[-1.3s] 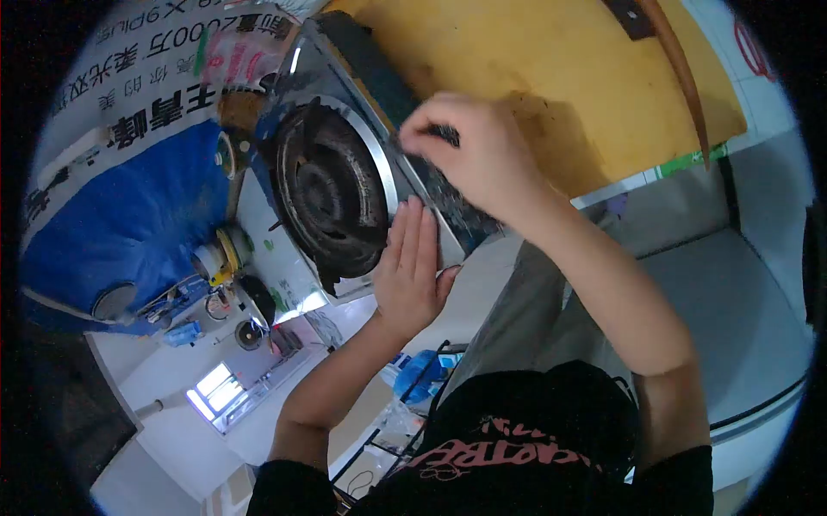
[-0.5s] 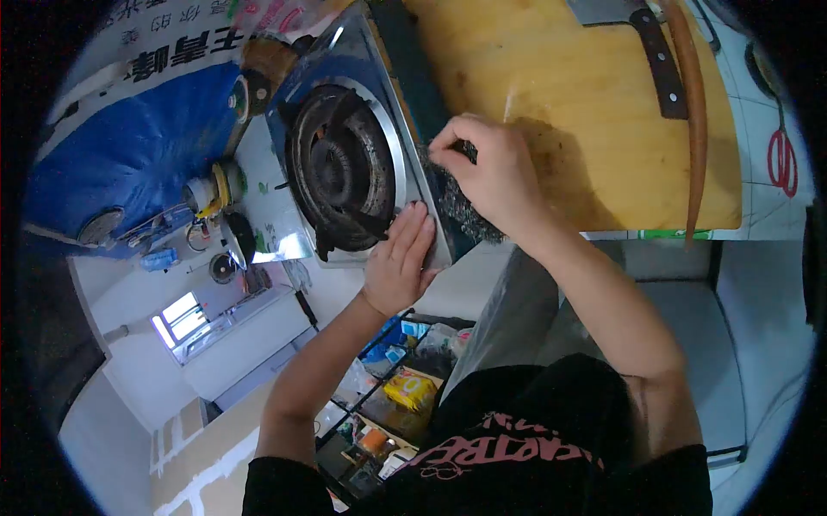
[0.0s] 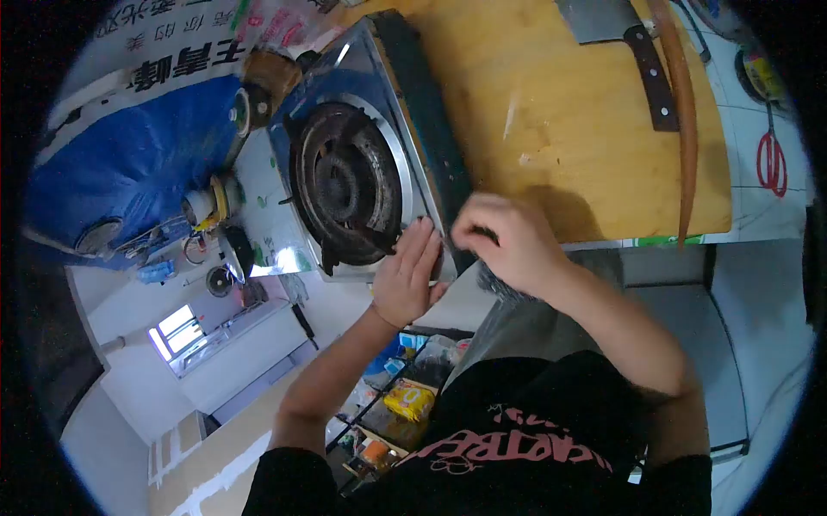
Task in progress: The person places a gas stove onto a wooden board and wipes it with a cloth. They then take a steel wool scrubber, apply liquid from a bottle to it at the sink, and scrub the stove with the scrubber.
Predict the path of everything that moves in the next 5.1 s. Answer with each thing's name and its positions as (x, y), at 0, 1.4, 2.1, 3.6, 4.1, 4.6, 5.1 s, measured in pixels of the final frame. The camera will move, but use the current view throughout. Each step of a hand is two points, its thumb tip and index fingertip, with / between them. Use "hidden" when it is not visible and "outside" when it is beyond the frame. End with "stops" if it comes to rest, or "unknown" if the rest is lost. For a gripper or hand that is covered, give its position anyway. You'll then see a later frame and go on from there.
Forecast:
single-burner steel gas stove: (367, 155) (377, 144) (374, 145) (366, 143) (355, 145) (347, 157) (347, 158)
steel wool scrubber: (494, 273) (450, 149) (445, 141) (454, 192) (457, 155) (460, 119) (463, 86)
left hand: (448, 278)/(433, 230) (465, 244)/(427, 197) (465, 245)/(428, 197) (463, 246)/(428, 197) (469, 251)/(431, 208) (476, 254)/(440, 214) (467, 248)/(435, 202)
right hand: (468, 227)/(467, 223) (419, 115)/(421, 111) (418, 110)/(419, 110) (430, 145)/(433, 146) (416, 172)/(416, 166) (398, 148)/(401, 136) (428, 51)/(428, 43)

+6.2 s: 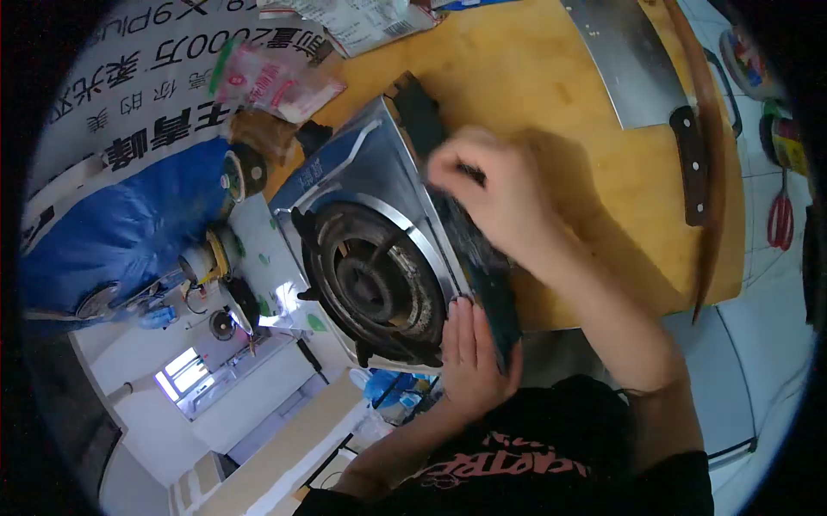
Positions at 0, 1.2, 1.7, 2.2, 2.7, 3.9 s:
single-burner steel gas stove: (388, 239) (390, 255) (390, 241) (384, 220) (376, 216) hidden
steel wool scrubber: (465, 227) (512, 270) (502, 277) (451, 187) (425, 146) (419, 121)
left hand: (514, 341)/(476, 307) (502, 334)/(468, 296) (479, 292)/(436, 241) (485, 289)/(435, 233) (493, 289)/(434, 232) unknown
right hand: (437, 169)/(439, 169) (477, 211)/(473, 205) (476, 241)/(464, 224) (418, 135)/(421, 131) (398, 102)/(399, 98) (386, 87)/(390, 84)

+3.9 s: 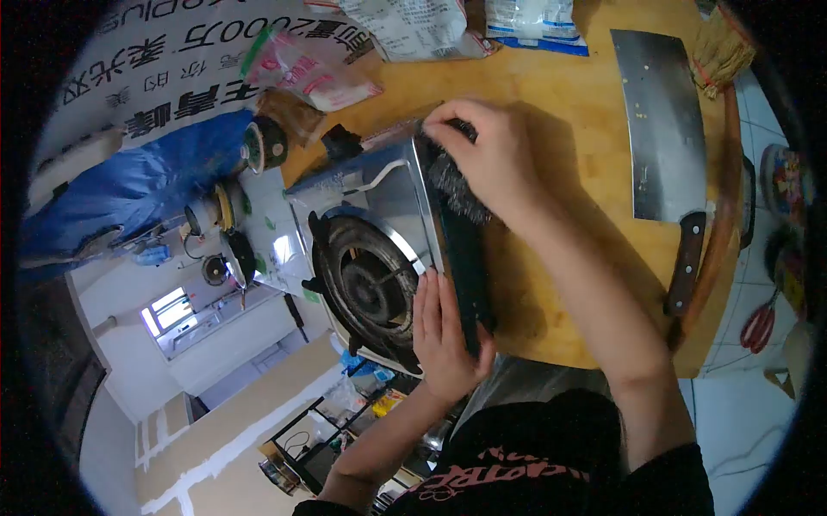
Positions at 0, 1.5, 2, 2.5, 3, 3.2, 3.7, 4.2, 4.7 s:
steel wool scrubber: (451, 178) (449, 177) (457, 178) (473, 143) (469, 149) (461, 173) (467, 172) (444, 160) (440, 195)
right hand: (427, 135)/(431, 130) (437, 121)/(444, 121) (449, 119)/(452, 121) (470, 87)/(470, 89) (461, 100)/(462, 94) (450, 124)/(449, 121) (448, 125)/(452, 125) (433, 113)/(434, 108) (423, 156)/(423, 153)

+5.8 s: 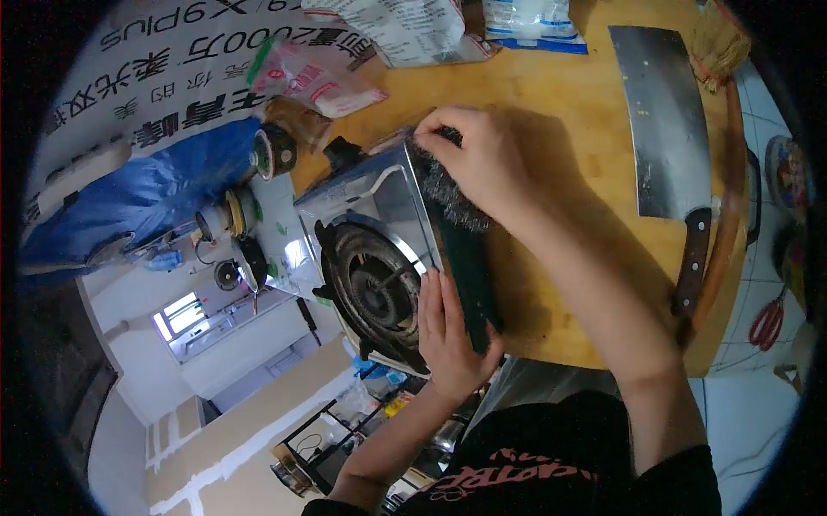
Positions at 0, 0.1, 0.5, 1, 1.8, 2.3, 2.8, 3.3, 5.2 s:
steel wool scrubber: (445, 188) (449, 179) (450, 185) (451, 173) (447, 187) (461, 174) (458, 243) (476, 299) (473, 236)
right hand: (422, 138)/(426, 133) (421, 135)/(425, 130) (429, 134)/(434, 132) (435, 122)/(439, 117) (424, 135)/(428, 131) (436, 133)/(440, 132) (440, 187)/(443, 184) (453, 238)/(454, 235) (442, 200)/(450, 197)

